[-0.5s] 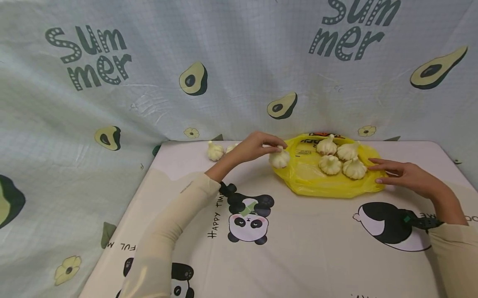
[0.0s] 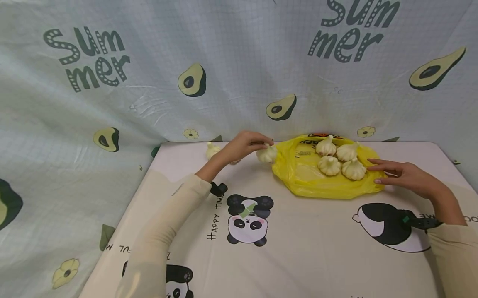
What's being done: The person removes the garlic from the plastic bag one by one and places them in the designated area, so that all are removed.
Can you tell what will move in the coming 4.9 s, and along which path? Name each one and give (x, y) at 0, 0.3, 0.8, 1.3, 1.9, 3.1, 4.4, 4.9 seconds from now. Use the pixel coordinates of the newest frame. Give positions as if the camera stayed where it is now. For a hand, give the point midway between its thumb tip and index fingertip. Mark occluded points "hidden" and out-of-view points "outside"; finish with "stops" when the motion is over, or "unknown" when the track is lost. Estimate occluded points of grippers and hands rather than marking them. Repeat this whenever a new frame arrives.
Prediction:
white garlic bulb: (267, 154) (261, 154) (256, 154) (256, 157) (251, 156) stops
left hand: (267, 146) (263, 146) (257, 146) (257, 149) (252, 149) (253, 144) (315, 157) (326, 158)

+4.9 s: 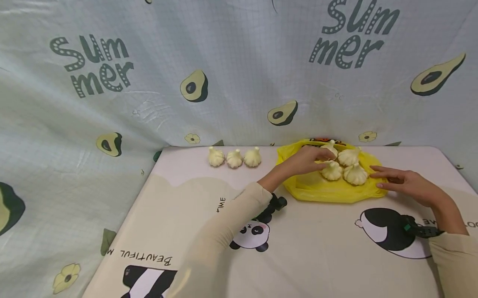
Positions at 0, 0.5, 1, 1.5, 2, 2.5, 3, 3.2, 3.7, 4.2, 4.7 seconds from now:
white garlic bulb: (332, 171) (332, 171) (332, 173) (334, 171) (335, 170) (332, 169) (326, 169) (320, 171) (307, 171) (299, 169) (284, 172)
left hand: (329, 163) (334, 165) (334, 166) (339, 165) (343, 163) (339, 160) (332, 160) (327, 163) (313, 163) (303, 160) (287, 161)

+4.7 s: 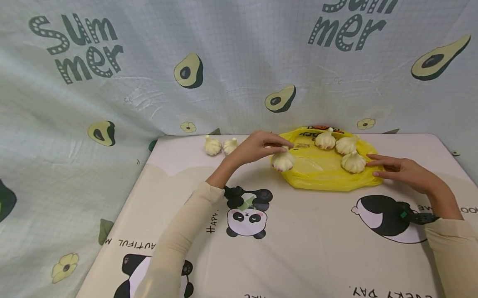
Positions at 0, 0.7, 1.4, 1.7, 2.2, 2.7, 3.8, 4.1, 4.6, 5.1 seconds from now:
white garlic bulb: (282, 161) (269, 160) (255, 159) (246, 158) (236, 158) (229, 159) (221, 167) (218, 167) (211, 161) (210, 161)
left hand: (286, 149) (270, 149) (253, 148) (244, 148) (233, 148) (224, 149) (217, 157) (213, 156) (206, 151) (204, 152)

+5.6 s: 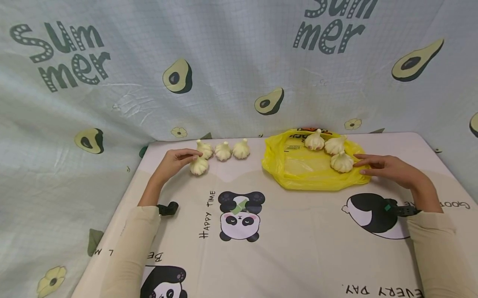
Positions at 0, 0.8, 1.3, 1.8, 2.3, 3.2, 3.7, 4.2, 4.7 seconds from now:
left hand: (196, 156) (191, 146) (203, 148) (216, 152) (226, 156) (240, 157) (255, 156) (268, 157) (279, 157)

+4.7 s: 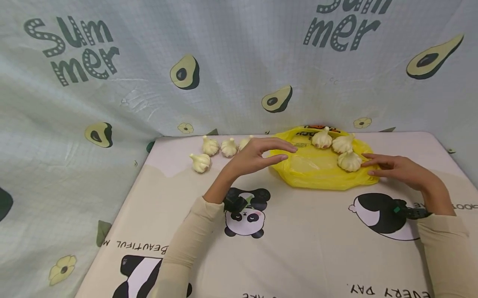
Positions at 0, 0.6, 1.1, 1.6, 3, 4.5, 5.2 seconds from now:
white garlic bulb: (350, 161) (350, 161) (350, 161) (350, 161) (348, 160) (348, 166) (335, 160)
left hand: (287, 156) (292, 161) (305, 160) (327, 155) (350, 152) (347, 157) (339, 150)

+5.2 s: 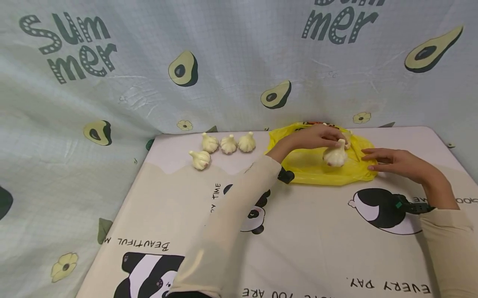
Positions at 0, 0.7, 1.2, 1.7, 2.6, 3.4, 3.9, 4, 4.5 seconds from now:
white garlic bulb: (335, 156) (314, 162) (302, 164) (287, 171) (261, 169) (247, 165) (243, 164) (241, 164) (235, 162)
left hand: (339, 145) (320, 151) (304, 159) (287, 164) (258, 161) (244, 157) (240, 156) (238, 156) (232, 153)

